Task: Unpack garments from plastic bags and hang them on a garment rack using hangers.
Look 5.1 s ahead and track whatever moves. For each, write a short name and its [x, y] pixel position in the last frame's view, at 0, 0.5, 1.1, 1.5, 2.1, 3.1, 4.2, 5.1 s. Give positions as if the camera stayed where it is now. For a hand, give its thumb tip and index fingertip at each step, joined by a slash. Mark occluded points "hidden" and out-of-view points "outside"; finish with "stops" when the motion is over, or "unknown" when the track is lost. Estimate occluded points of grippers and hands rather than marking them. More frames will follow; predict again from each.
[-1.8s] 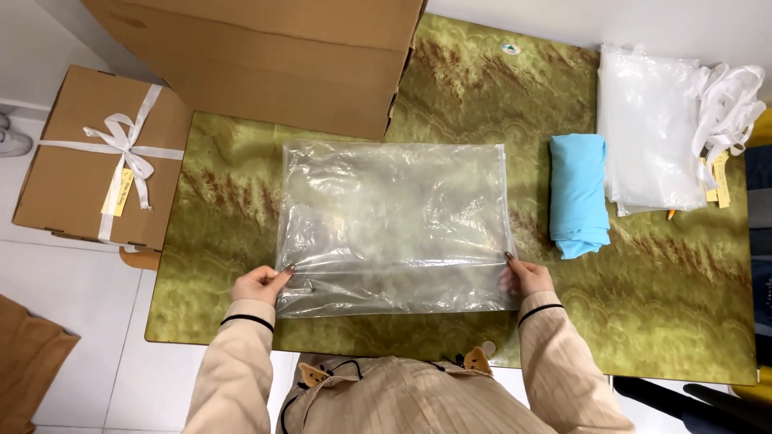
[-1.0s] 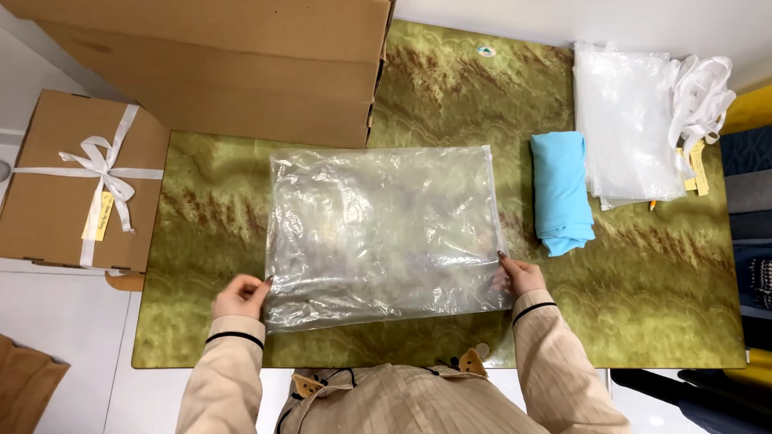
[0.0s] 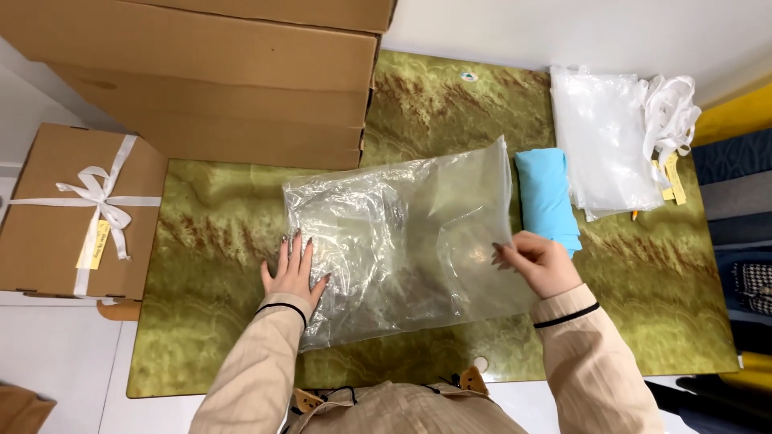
clear plastic bag: [401, 247] [356, 240] [336, 257] [332, 252] [333, 259] [355, 239] [599, 154] [611, 158]
light blue polo shirt: [546, 199] [546, 199] [546, 199] [546, 199] [546, 199] [546, 199] [546, 199] [530, 208]
left hand: [327, 277]/[309, 245] [325, 273]/[311, 244] [277, 249]/[261, 231] [333, 273]/[314, 237] [331, 284]/[314, 249] [361, 263]/[342, 232] [489, 195]/[478, 168] [474, 221]/[465, 195]
right hand: [499, 249]/[495, 256] [354, 290]/[369, 289] [289, 309]/[297, 306] [336, 255]/[347, 217] [330, 240]/[339, 204] [410, 249]/[412, 253] [666, 141]/[675, 135] [529, 242]/[562, 216]

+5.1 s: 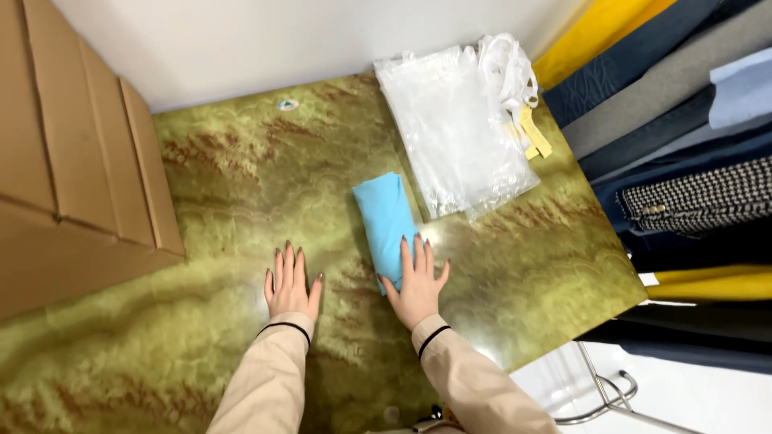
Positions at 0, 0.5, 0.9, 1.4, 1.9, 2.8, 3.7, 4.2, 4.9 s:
light blue polo shirt: [388, 229] [367, 303] [308, 310] [227, 370] [269, 338] [194, 385] [206, 367] [210, 361] [209, 357]
left hand: [320, 277]/[301, 252] [280, 399]/[264, 366] outside/[224, 423] outside outside/[192, 409] outside [261, 400]/[234, 362] [261, 397]/[232, 360] [309, 318]/[291, 312]
right hand: [382, 278]/[402, 240] [347, 346]/[384, 315] [289, 412]/[293, 384] outside/[232, 409] [378, 353]/[385, 328] [326, 382]/[335, 351] [428, 289]/[437, 270] [395, 285]/[400, 271] [348, 288]/[360, 275]

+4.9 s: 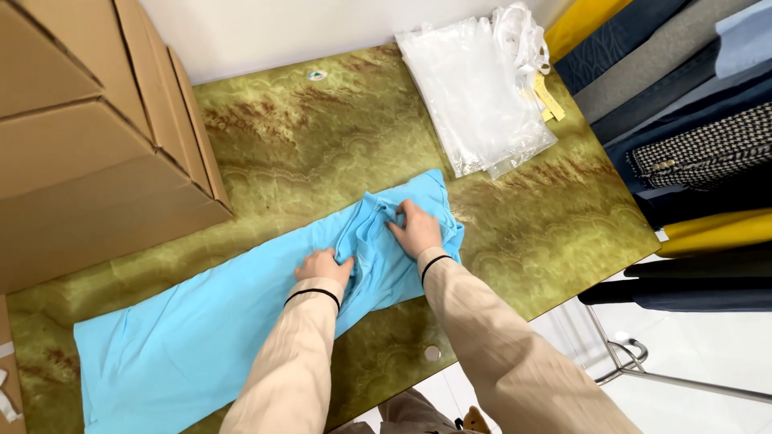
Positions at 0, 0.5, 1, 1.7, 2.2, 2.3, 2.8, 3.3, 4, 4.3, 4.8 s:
light blue polo shirt: [259, 301] [302, 284] [297, 259] [309, 251] [335, 263] [332, 278] [334, 363] outside outside outside outside
left hand: [354, 258]/[335, 256] [310, 193]/[305, 186] [364, 207]/[356, 178] [416, 192]/[429, 175] [439, 204]/[437, 204] [428, 204]/[429, 203] [408, 280]/[411, 287] outside outside outside outside
right hand: [389, 228]/[400, 216] [471, 281]/[476, 282] [479, 268]/[486, 261] [448, 245]/[454, 238] [479, 270]/[488, 270] [491, 274]/[497, 276] [521, 314]/[521, 319] [610, 426]/[606, 425] outside outside outside

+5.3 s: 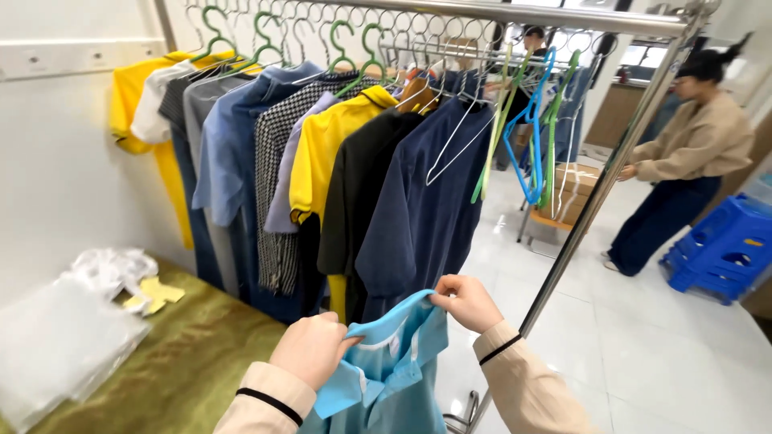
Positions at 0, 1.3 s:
light blue polo shirt: [380, 386] [345, 334]
white wire hanger: [461, 139] [447, 131]
left hand: [361, 340]/[332, 349] [343, 308]/[322, 312]
right hand: [432, 294]/[440, 301] [445, 108]/[440, 105]

